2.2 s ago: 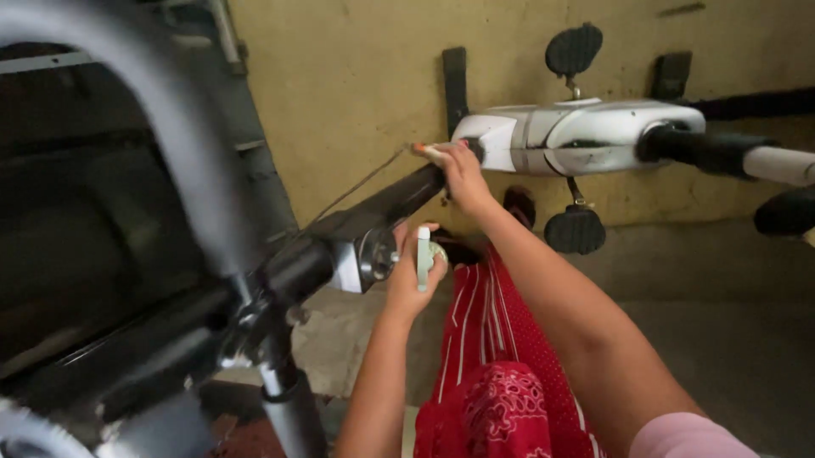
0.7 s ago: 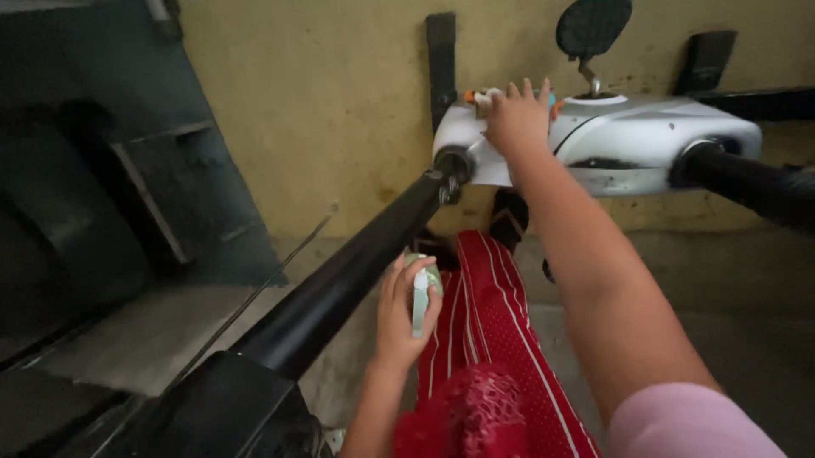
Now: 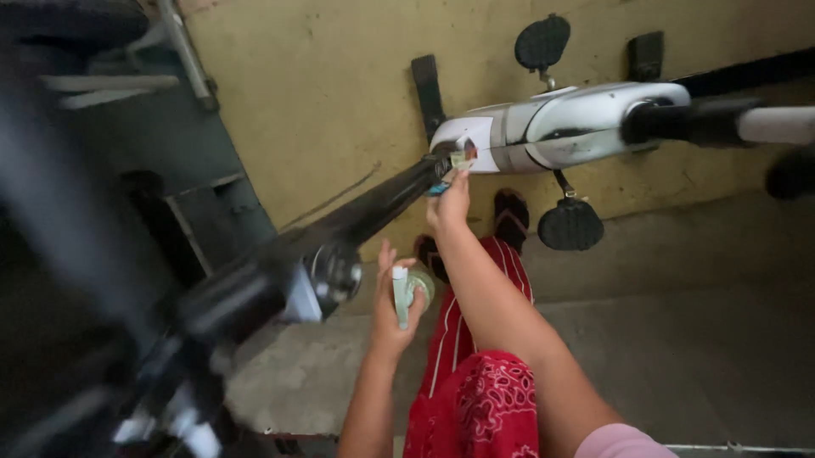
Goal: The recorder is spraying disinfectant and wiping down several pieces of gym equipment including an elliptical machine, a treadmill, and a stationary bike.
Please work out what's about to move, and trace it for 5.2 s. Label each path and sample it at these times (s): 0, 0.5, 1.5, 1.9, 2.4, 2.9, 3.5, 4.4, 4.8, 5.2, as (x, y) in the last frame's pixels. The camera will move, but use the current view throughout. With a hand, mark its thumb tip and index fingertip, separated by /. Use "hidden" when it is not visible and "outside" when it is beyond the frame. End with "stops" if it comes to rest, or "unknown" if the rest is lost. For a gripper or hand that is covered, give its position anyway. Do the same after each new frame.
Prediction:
pale green spray bottle: (406, 294) (372, 340) (459, 389) (538, 413) outside outside outside outside (612, 315) (542, 325)
multicolored cleaning cloth: (455, 168) (395, 201) (436, 403) (628, 310) outside outside outside outside (698, 287) (593, 290)
left hand: (420, 287)/(411, 263) (385, 341)/(366, 306) (463, 421)/(459, 381) (546, 424)/(572, 394) outside (806, 277)/outside outside (813, 283)/outside (617, 324)/(640, 296) (562, 332)/(558, 310)
right hand: (465, 170)/(457, 158) (429, 194)/(400, 181) (452, 439)/(449, 396) (670, 321)/(636, 309) outside outside outside outside (752, 290)/(678, 280) (633, 283)/(598, 290)

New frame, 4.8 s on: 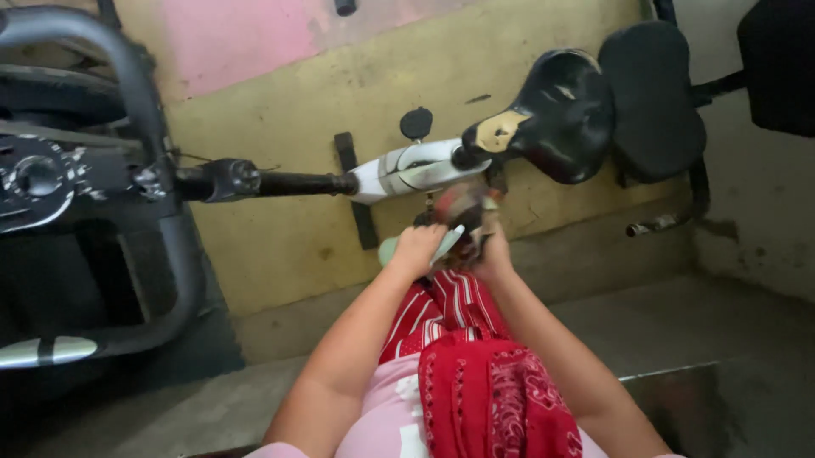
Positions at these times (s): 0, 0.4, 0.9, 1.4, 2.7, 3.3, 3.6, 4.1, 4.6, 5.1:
pale green spray bottle: (433, 247) (395, 261) (373, 239) (361, 201) (373, 197) (384, 220) (392, 227) (377, 216) (367, 207) (399, 215)
multicolored cleaning cloth: (466, 216) (416, 227) (444, 188) (425, 157) (445, 147) (425, 188) (497, 208) (434, 188) (387, 199) (416, 157)
left hand: (437, 253)/(445, 232) (407, 264)/(403, 250) (382, 238)/(375, 219) (368, 195)/(360, 184) (379, 193)/(375, 181) (391, 216)/(387, 202) (399, 224)/(397, 209) (385, 215)/(380, 201) (373, 205)/(369, 191) (405, 217)/(398, 192)
right hand: (489, 213)/(457, 215) (435, 220)/(419, 227) (454, 177)/(449, 184) (409, 165)/(420, 143) (427, 149)/(434, 146) (432, 208)/(420, 201) (501, 198)/(501, 204) (451, 181)/(438, 177) (405, 188)/(393, 184) (425, 165)/(417, 159)

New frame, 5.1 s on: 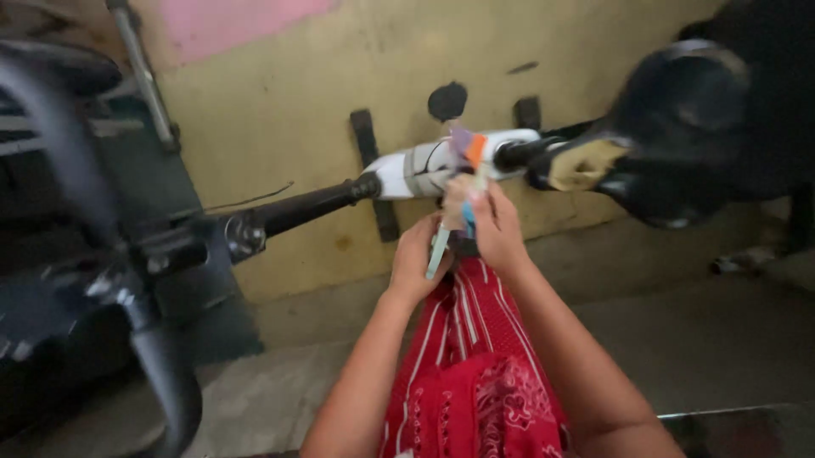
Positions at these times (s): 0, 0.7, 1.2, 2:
pale green spray bottle: (439, 248) (588, 222) (588, 202) (596, 205)
multicolored cleaning cloth: (465, 178) (652, 184) (682, 133) (743, 159)
left hand: (446, 251)/(439, 219) (575, 244)/(600, 204) (569, 231)/(593, 176) (614, 212)/(594, 177)
right hand: (477, 192)/(465, 179) (629, 178)/(676, 134) (684, 102)/(732, 48) (699, 198)/(719, 137)

